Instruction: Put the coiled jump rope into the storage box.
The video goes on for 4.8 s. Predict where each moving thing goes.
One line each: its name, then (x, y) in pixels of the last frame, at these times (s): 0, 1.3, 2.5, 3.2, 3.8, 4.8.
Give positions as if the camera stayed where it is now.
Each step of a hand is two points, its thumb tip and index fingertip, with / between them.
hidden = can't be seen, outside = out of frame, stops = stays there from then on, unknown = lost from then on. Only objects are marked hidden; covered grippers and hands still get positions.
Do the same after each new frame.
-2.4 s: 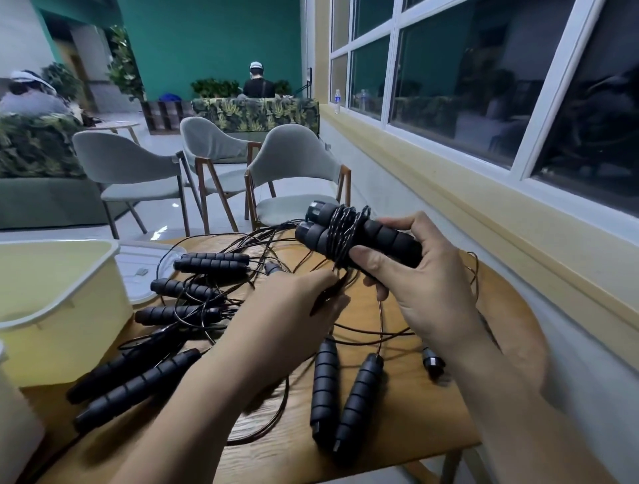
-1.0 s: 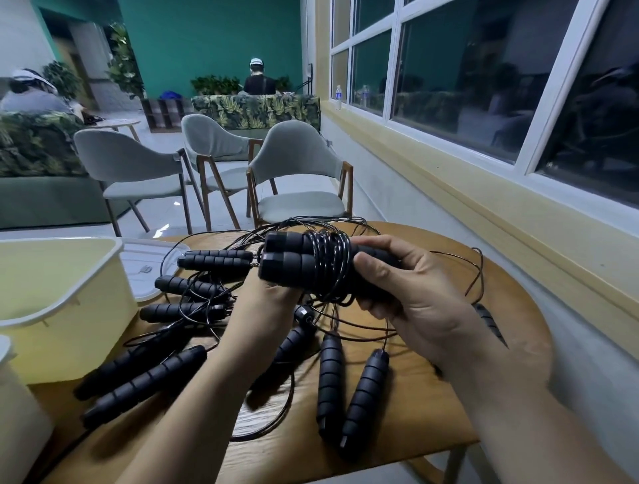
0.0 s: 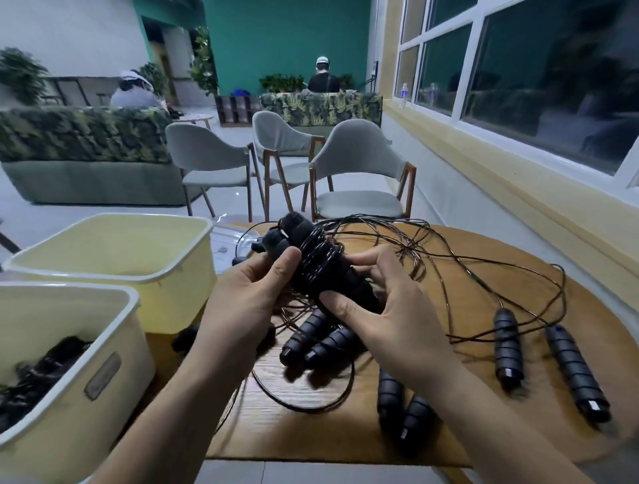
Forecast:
black jump rope with foam handles: (319, 263) outside outside outside hidden hidden
black jump rope with foam handles: hidden (344, 283) (344, 283) (344, 283) (352, 281) (347, 259)
left hand: (293, 250)/(305, 257) outside (35, 291)/(45, 287) (307, 299)/(302, 293) (347, 284)/(342, 286) (366, 281)/(327, 258)
right hand: (326, 294)/(348, 268) (93, 378)/(80, 341) (123, 383)/(79, 335) (336, 331)/(330, 305) (364, 294)/(378, 304) (373, 263)/(380, 268)

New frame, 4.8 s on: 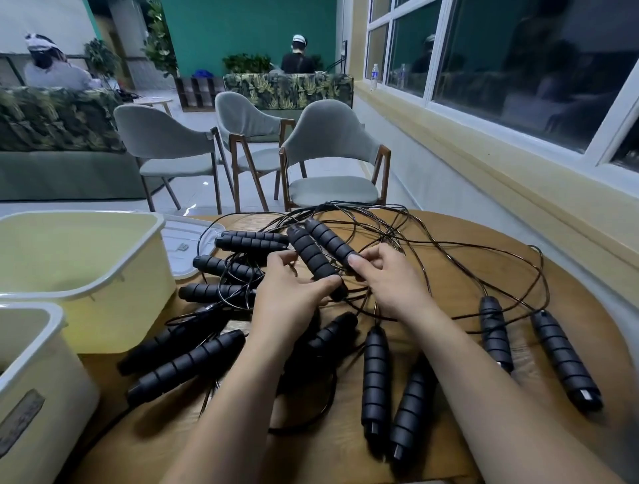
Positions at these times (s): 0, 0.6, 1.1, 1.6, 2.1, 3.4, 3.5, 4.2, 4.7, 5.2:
black jump rope with foam handles: (323, 252) (325, 234) (388, 277) (456, 340) (463, 337) (453, 246) (444, 251) (529, 226) (446, 326) (457, 293)
left hand: (346, 277)/(301, 252) (345, 254)/(324, 232) (362, 291)/(372, 236) (398, 333)/(433, 264) (424, 271)/(409, 294) (439, 277)/(442, 287) (427, 291)/(436, 297) (458, 280)/(452, 300) (435, 268)/(417, 278) (410, 282)/(439, 318)
right hand: (352, 255)/(360, 260) (356, 269)/(361, 257) (400, 256)/(379, 263) (427, 337)/(418, 296) (476, 356)/(424, 318) (475, 260)/(439, 258) (469, 276)/(437, 266) (559, 205)/(501, 210) (449, 337)/(437, 339) (501, 306)/(442, 287)

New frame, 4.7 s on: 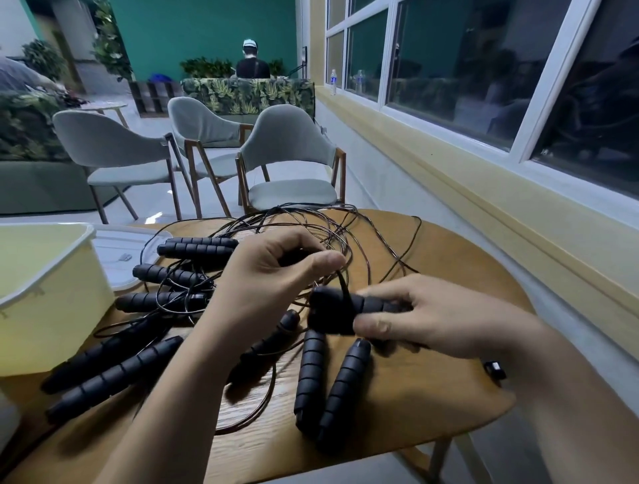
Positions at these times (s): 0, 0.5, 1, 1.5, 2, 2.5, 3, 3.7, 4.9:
black jump rope with foam handles: (357, 312) (365, 282) (399, 223) (374, 288) (362, 331) (381, 230) (377, 230) (373, 342) (390, 212)
left hand: (340, 260)/(328, 270) (328, 275)/(344, 305) (356, 265)/(354, 292) (356, 263)/(335, 287) (344, 255)/(327, 286) (339, 250)/(342, 282) (352, 265)/(346, 277) (374, 312)/(342, 293) (360, 271)/(345, 282)
right hand: (356, 322)/(348, 325) (380, 288)/(352, 277) (410, 214)/(408, 209) (361, 292)/(365, 278) (380, 325)/(364, 325) (411, 216)/(378, 223) (381, 230)/(390, 219) (375, 307)/(369, 329) (386, 223)/(408, 197)

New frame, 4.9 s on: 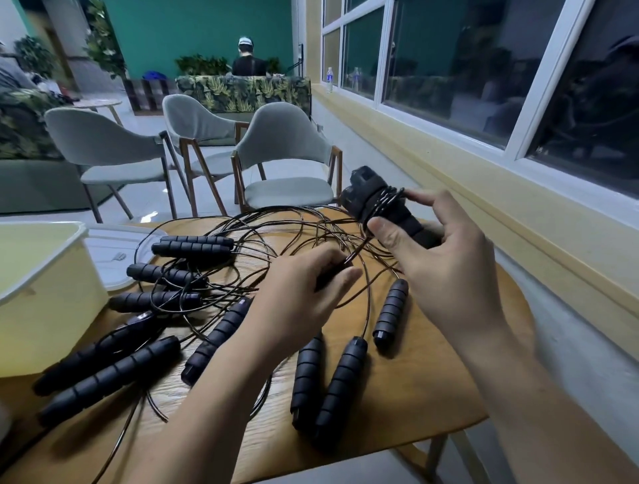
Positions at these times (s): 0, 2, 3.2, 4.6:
black jump rope with foam handles: (385, 210) (376, 226) (337, 326) (355, 232)
left hand: (355, 270)/(341, 280) (371, 262)/(372, 295) (332, 267)/(323, 274) (344, 259)/(329, 286)
right hand: (381, 220)/(403, 195) (409, 225)/(387, 236) (358, 313)/(351, 321) (362, 247)/(378, 243)

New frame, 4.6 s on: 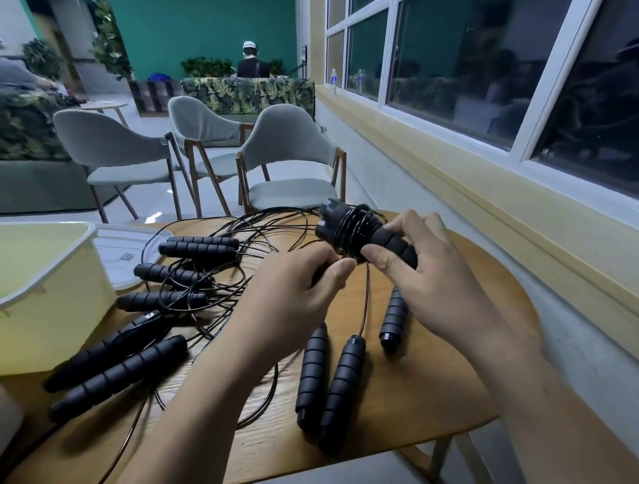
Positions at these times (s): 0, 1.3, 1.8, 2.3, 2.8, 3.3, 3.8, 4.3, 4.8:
black jump rope with foam handles: (361, 234) hidden (317, 226) (262, 231) outside outside outside outside outside

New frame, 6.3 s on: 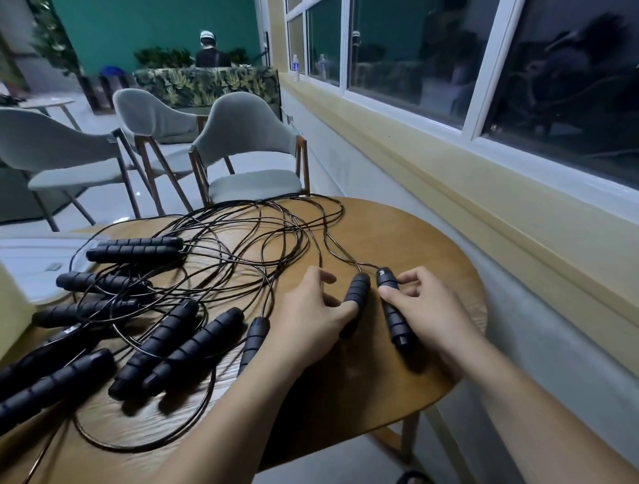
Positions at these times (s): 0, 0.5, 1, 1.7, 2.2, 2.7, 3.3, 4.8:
black jump rope with foam handles: (377, 304) (366, 297) (365, 301) (386, 247) (382, 259) (377, 231) (401, 201) (408, 183)
left hand: (356, 302)/(338, 278) (363, 307)/(356, 283) (302, 244)/(324, 252) (283, 234)/(286, 247) (283, 251)/(280, 234) (305, 224)/(297, 207) (313, 144)/(313, 148) (318, 217)/(318, 228)
right hand: (379, 284)/(395, 279) (346, 285)/(343, 283) (355, 312)/(335, 307) (390, 263)/(341, 249) (375, 279)/(364, 254) (369, 257)/(355, 232) (373, 212)/(378, 196) (375, 176)/(384, 170)

